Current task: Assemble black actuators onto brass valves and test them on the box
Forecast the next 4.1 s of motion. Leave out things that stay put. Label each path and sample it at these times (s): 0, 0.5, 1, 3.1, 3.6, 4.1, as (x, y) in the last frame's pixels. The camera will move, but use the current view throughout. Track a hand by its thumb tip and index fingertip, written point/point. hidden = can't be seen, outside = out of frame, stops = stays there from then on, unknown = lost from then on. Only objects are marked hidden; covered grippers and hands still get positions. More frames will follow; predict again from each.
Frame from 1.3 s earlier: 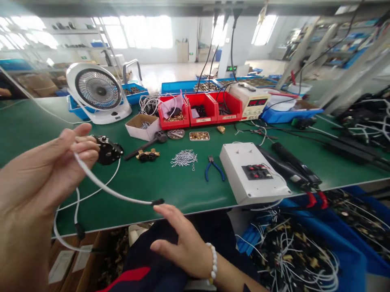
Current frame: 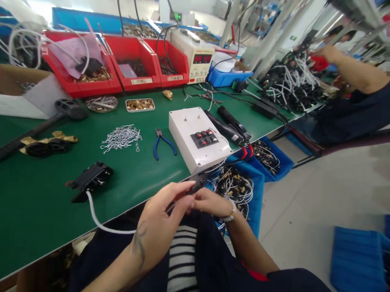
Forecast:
open black actuator with green circuit board and white cable: (91, 180) (91, 180) (91, 180) hidden hidden (132, 163)
white test box lead with black connector: (214, 168) (214, 170) (250, 168) (202, 172) stops
left hand: (191, 192)/(198, 182) (187, 197)/(194, 188) (184, 197)/(189, 191) unknown
right hand: (184, 202)/(186, 203) (193, 172)/(192, 181) (222, 185)/(210, 183) (195, 115)/(197, 119) (179, 113)/(186, 121) (181, 111)/(186, 119)

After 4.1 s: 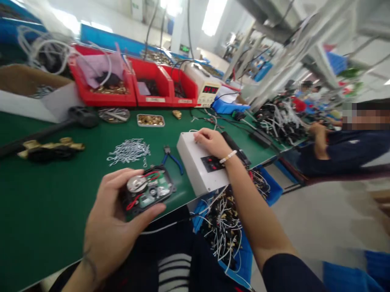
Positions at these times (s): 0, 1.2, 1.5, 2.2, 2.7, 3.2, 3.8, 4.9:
open black actuator with green circuit board and white cable: (148, 189) (149, 210) (148, 210) (151, 213) (151, 220) (155, 228) (151, 241) (141, 283)
left hand: (160, 206)/(139, 174) (174, 228)/(152, 182) (176, 229)/(155, 182) (181, 234)/(156, 184) (179, 248)/(154, 191) (182, 259)/(156, 198) (180, 276)/(158, 198) (129, 251)/(133, 257)
right hand: (190, 134)/(193, 141) (190, 135)/(192, 139) (190, 137)/(192, 139) (190, 138)/(192, 139) (190, 138)/(192, 139) (189, 138)/(192, 140) outside/(185, 181) outside/(148, 225)

